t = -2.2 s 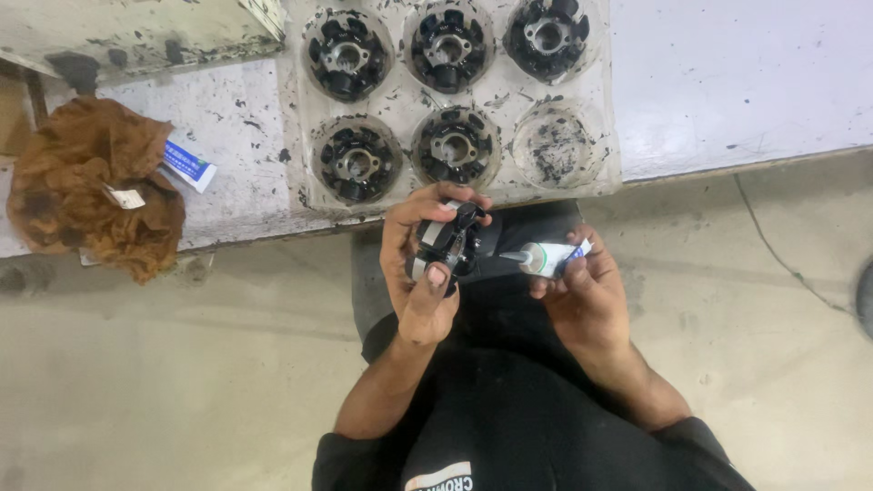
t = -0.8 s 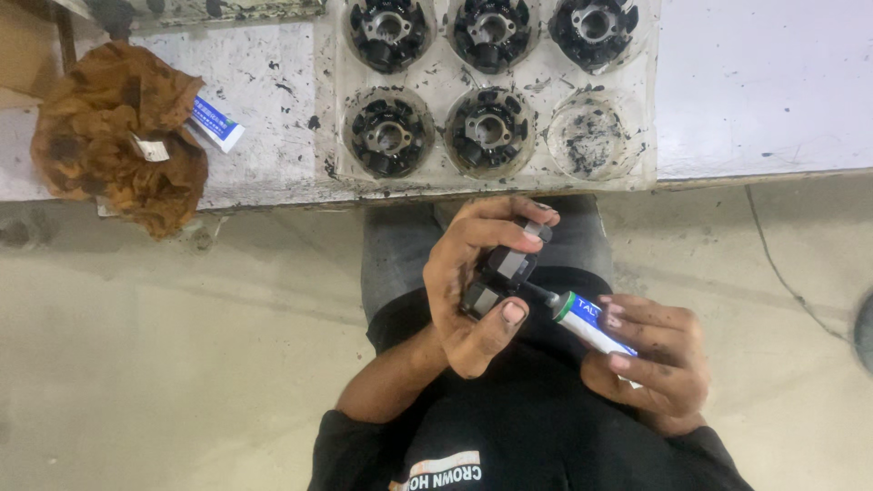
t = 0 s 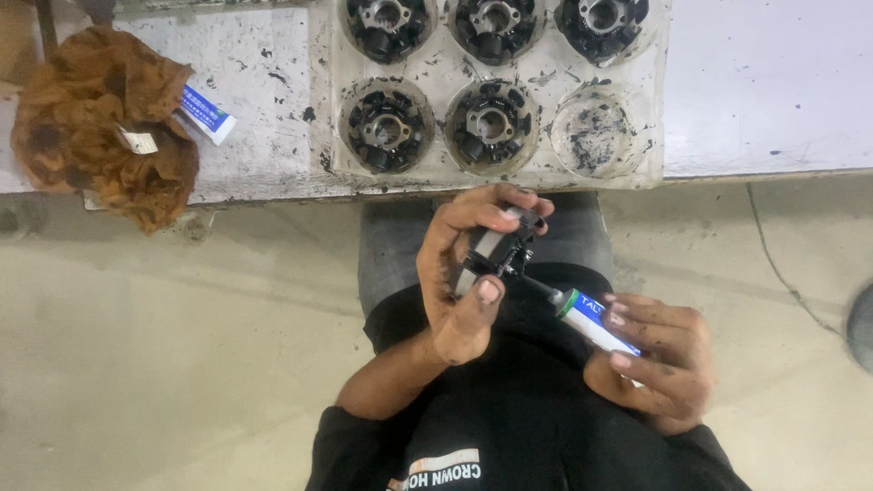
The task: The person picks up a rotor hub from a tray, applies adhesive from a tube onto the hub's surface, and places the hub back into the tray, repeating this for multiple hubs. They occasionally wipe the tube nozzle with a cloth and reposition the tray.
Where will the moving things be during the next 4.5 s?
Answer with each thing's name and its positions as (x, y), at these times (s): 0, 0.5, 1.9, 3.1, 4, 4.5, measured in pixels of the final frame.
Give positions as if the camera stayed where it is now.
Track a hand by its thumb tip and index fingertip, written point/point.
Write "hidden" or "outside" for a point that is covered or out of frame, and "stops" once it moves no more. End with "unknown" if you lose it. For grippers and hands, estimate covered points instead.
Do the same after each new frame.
white and blue adhesive tube with nozzle: (589, 321) (621, 265) (651, 244) (452, 202) (469, 194) (476, 174)
black rotor hub with metal center: (499, 254) (534, 178) outside stops
black rotor hub with metal center: (602, 16) (602, 16) outside outside outside outside
left hand: (484, 279)/(501, 221) (464, 187)/(513, 142) outside (84, 26)/outside (164, 12)/outside outside
right hand: (590, 342)/(613, 353) (609, 290)/(653, 293) (660, 247)/(715, 268) (447, 223)/(495, 209) (463, 211)/(506, 220) (477, 188)/(519, 194)

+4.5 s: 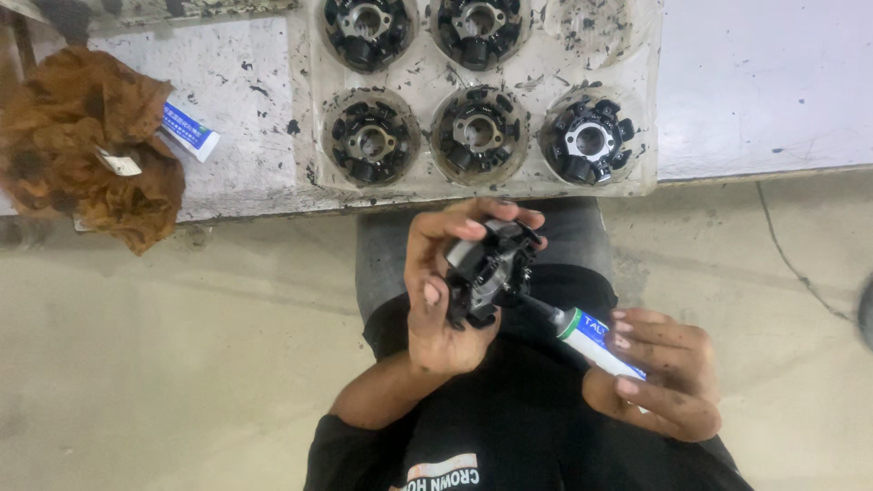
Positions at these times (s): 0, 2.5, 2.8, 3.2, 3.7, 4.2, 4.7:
white and blue adhesive tube with nozzle: (589, 340) (623, 232) (654, 204) (611, 194) (542, 221) (540, 245) (545, 233)
black rotor hub with metal center: (490, 273) outside stops
black rotor hub with metal center: hidden outside outside (373, 63) (372, 103) (380, 139) (418, 118)
left hand: (427, 280)/(479, 241) outside outside (345, 86)/outside (264, 91)/outside (286, 153)/(383, 77) (334, 116)/(429, 63)
right hand: (588, 347)/(630, 367) (639, 238)/(690, 249) (663, 217)/(711, 223) (611, 210)/(666, 208) (546, 237)/(595, 234) (531, 286)/(571, 265) (541, 261)/(567, 263)

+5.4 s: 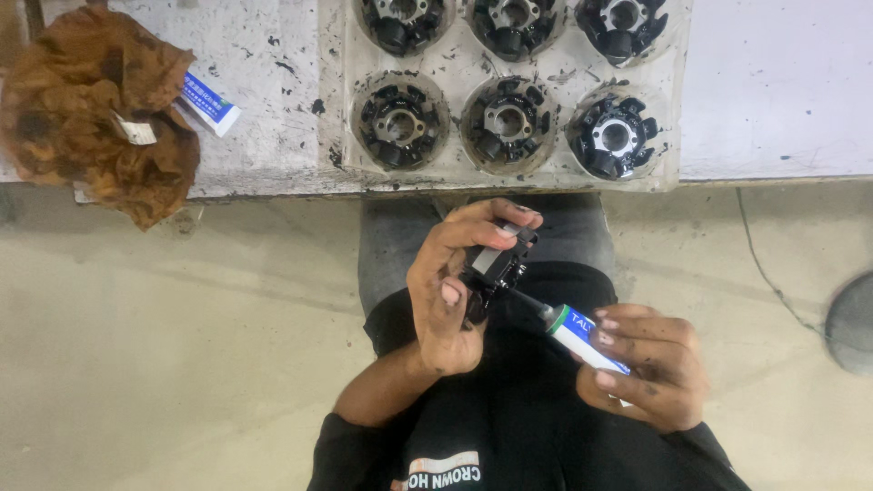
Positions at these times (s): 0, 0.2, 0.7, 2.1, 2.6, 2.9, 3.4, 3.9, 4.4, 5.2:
white and blue adhesive tube with nozzle: (580, 337) (578, 341) (579, 327) (564, 304) (569, 289) (574, 286) (587, 270) (587, 309) (581, 327) (589, 335)
black rotor hub with metal center: (495, 270) (486, 274) (488, 258) hidden outside stops
black rotor hub with metal center: hidden hidden hidden hidden hidden hidden (429, 144) (468, 228) (508, 263) (513, 272)
left hand: (444, 286)/(501, 241) (427, 282)/(478, 240) (426, 242)/(477, 198) unknown
right hand: (567, 372)/(597, 369) (567, 373)/(596, 372) (571, 350)/(618, 364) (568, 315)/(592, 322) (570, 300)/(587, 302) (580, 295)/(607, 303) (589, 285)/(628, 280) (587, 312)/(631, 320) (575, 340)/(602, 352) (577, 362)/(601, 365)

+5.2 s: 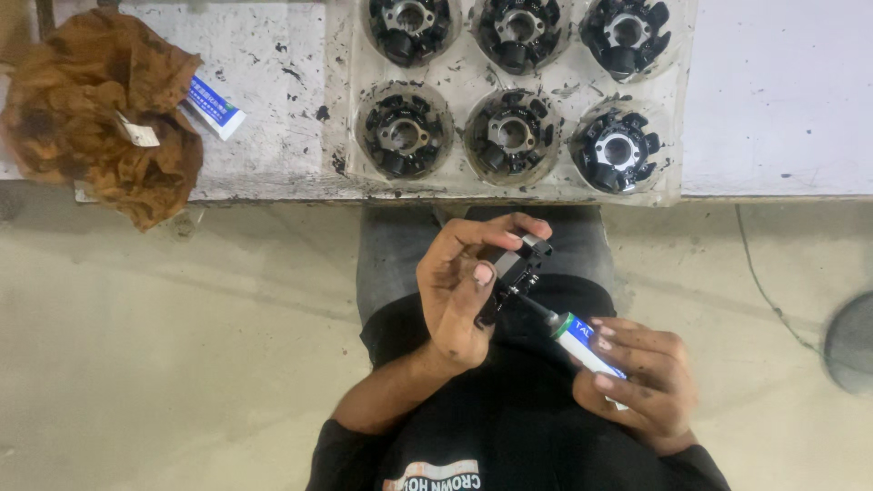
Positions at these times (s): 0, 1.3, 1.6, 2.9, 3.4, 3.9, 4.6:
white and blue adhesive tube with nozzle: (582, 345) (604, 348) (603, 349) (721, 126) (712, 129) (714, 119) (800, 148)
black rotor hub with metal center: outside outside outside outside outside outside (541, 108)
left hand: (486, 270)/(510, 242) (461, 246)/(511, 222) (463, 246)/(512, 227) unknown
right hand: (570, 372)/(594, 375) (589, 365)/(623, 375) (588, 377)/(621, 379) (728, 131)/(757, 144) (713, 133)/(749, 138) (718, 123)/(750, 127) (807, 154)/(830, 161)

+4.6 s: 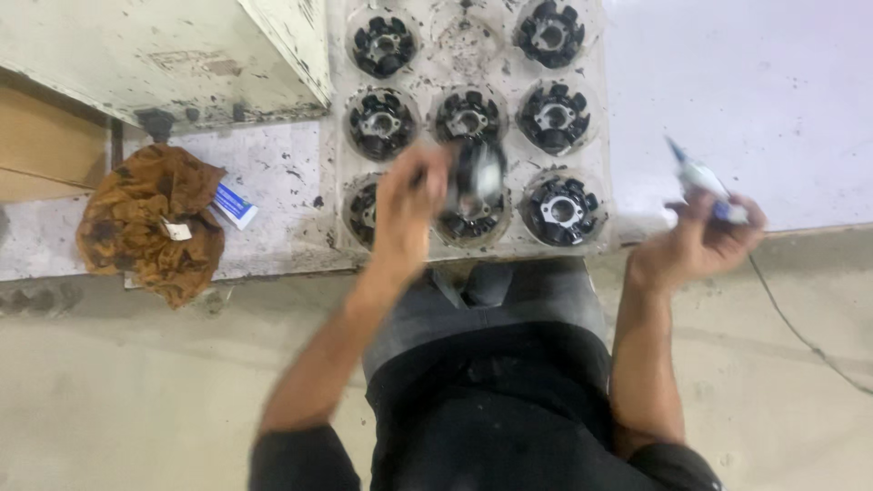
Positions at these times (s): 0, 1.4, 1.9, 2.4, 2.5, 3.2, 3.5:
white and blue adhesive tube with nozzle: (704, 185) (561, 382) (568, 386) (569, 384) (568, 379) (569, 368) (570, 367)
black rotor hub with metal center: (471, 173) (466, 326) (465, 324) (461, 322) (460, 317) (472, 309) (474, 303)
left hand: (440, 181)/(451, 184) (469, 352)/(482, 305) (464, 343)/(482, 303) (442, 328)/(470, 295) (425, 319)/(460, 283) (435, 305)/(477, 272) (441, 299)/(481, 271)
right hand: (710, 190)/(733, 194) (557, 406)/(578, 410) (565, 399)/(579, 410) (569, 395)/(587, 409) (568, 388)/(587, 402) (565, 376)/(591, 387) (567, 375)/(591, 383)

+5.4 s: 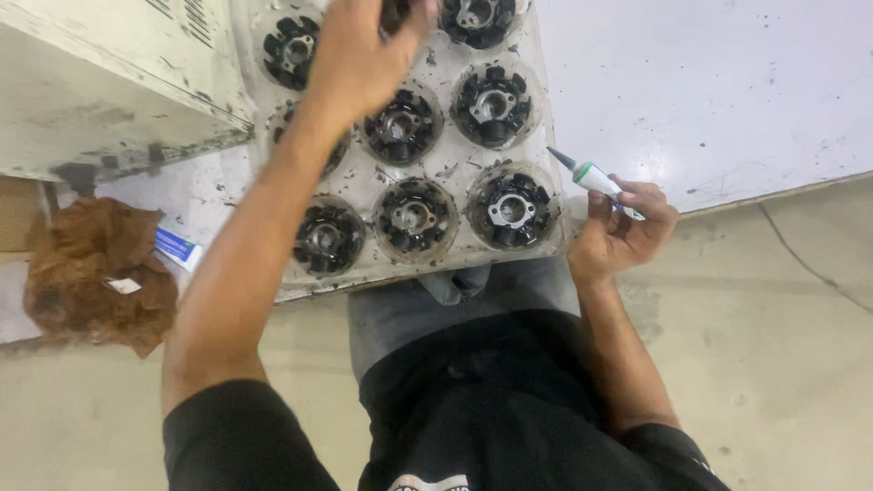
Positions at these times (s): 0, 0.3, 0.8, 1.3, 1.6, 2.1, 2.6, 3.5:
white and blue adhesive tube with nozzle: (600, 184) (606, 186) (534, 375) (535, 392) (534, 393) (534, 391) (531, 388) (537, 375)
black rotor hub with metal center: (396, 11) (444, 312) (389, 357) (407, 381) (414, 371) (419, 359) (411, 344) (435, 328)
left hand: (427, 8)/outside (444, 368)/(426, 278) (368, 393)/(387, 322) (357, 424)/(410, 343) (363, 411)/(421, 340) (362, 381)/(421, 326) (363, 350)/(395, 308) (389, 317)/(424, 285)
right hand: (599, 189)/(633, 199) (607, 195)/(640, 205) (532, 384)/(571, 382) (543, 400)/(568, 408) (542, 406)/(557, 418) (541, 391)/(555, 415) (530, 397)/(544, 413) (539, 392)/(551, 409)

